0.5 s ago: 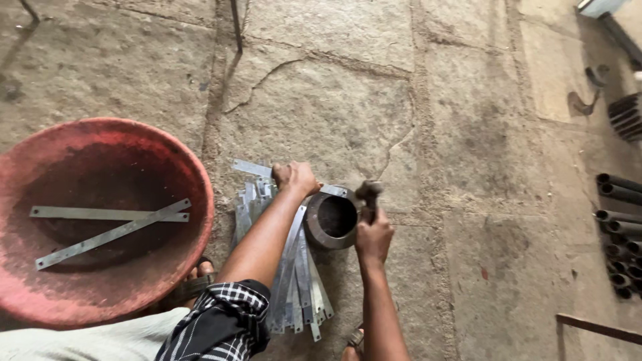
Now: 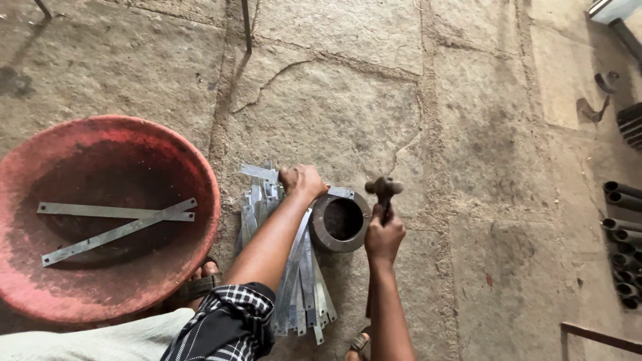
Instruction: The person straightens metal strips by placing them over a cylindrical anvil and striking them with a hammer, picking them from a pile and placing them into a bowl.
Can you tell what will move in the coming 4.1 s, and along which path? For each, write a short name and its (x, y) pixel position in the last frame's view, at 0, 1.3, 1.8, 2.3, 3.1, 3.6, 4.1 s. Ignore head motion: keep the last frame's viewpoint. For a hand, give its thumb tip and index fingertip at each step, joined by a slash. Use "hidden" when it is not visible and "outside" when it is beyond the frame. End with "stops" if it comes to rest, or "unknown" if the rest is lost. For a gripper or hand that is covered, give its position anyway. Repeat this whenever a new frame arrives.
ball-peen hammer: (383, 201) (388, 200) (374, 201) (372, 214) (375, 213) (386, 194) (364, 208)
flat metal strip with end holes: (297, 182) (299, 179) (294, 181) (311, 170) (293, 166) (294, 170) (297, 165)
left hand: (329, 187)/(311, 180) (319, 190)/(318, 186) (321, 190)/(315, 185) (318, 171)/(315, 169) (283, 153)/(277, 159) (282, 158)/(277, 166) (288, 156)/(285, 144)
right hand: (379, 205)/(380, 201) (382, 205)/(387, 199) (370, 208)/(371, 205) (367, 219)/(372, 215) (369, 218)/(374, 218) (377, 203)/(375, 196) (361, 212)/(364, 211)

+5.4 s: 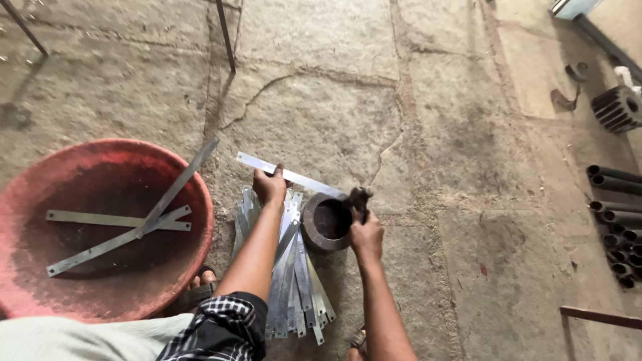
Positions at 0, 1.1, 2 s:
ball-peen hammer: (360, 207) (375, 237) hidden
left hand: (281, 161)/(268, 168) (262, 246)/(246, 244) outside
right hand: (355, 210)/(359, 213) (369, 243)/(372, 242) (368, 240)/(372, 239)

